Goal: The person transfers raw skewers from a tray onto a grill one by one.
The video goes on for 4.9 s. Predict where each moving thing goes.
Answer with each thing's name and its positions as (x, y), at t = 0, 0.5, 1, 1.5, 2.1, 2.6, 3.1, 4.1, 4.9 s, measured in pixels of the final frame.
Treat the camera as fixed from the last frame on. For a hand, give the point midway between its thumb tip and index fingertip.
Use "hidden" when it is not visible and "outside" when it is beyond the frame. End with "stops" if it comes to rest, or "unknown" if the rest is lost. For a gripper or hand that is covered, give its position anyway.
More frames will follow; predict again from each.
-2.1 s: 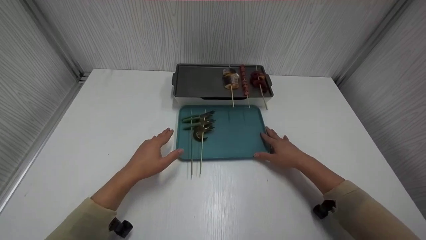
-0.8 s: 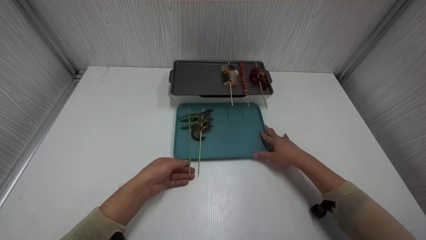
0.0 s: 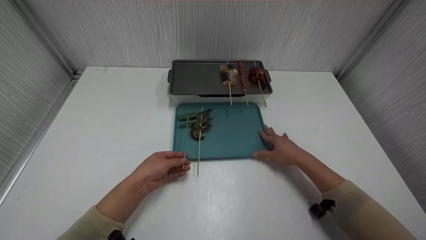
green vegetable skewer: (187, 125) (188, 120) (186, 109) (187, 88) (187, 65) (181, 66) (184, 73) stops
left hand: (184, 155) (184, 156) (180, 151) (180, 133) (183, 104) (181, 97) (182, 97) (178, 102) (182, 142)

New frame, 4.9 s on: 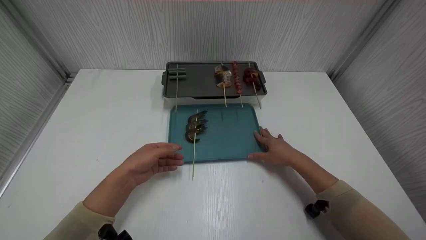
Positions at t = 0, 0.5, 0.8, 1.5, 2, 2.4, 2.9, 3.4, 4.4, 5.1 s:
shrimp skewer: (196, 131) (196, 131) (196, 131) (195, 129) (194, 129) (194, 123) (195, 112) (193, 93) (198, 81) (198, 80)
left hand: (176, 145) (183, 156) (185, 157) (191, 158) (189, 156) (189, 156) (189, 148) (191, 123) (198, 102) (200, 102)

